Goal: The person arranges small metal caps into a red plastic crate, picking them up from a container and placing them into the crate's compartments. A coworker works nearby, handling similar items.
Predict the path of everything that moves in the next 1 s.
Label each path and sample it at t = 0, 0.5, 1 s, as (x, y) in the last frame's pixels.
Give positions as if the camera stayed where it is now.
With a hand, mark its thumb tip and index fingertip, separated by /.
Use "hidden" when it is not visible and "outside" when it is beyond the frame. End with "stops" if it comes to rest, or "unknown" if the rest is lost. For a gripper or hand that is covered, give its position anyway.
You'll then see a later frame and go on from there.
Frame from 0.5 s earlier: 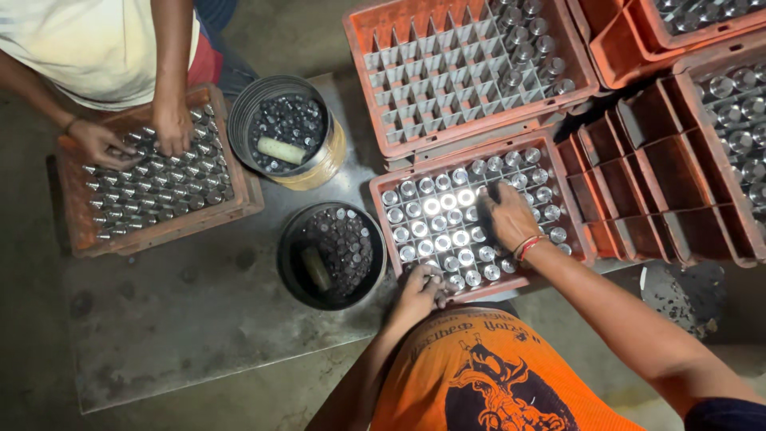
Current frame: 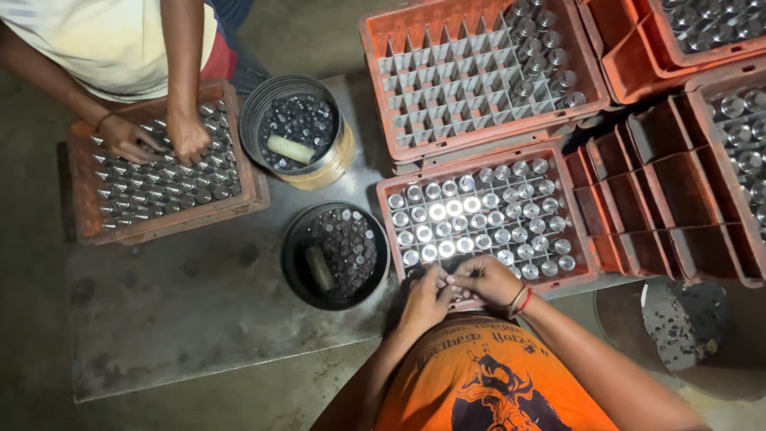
handful of small metal caps: (443, 286) (437, 301) (444, 277)
left hand: (451, 285)/(443, 276) (440, 306)/(449, 302) (449, 276)/(454, 275)
right hand: (450, 281)/(455, 288) (486, 169)/(488, 160) (481, 203)/(486, 188)

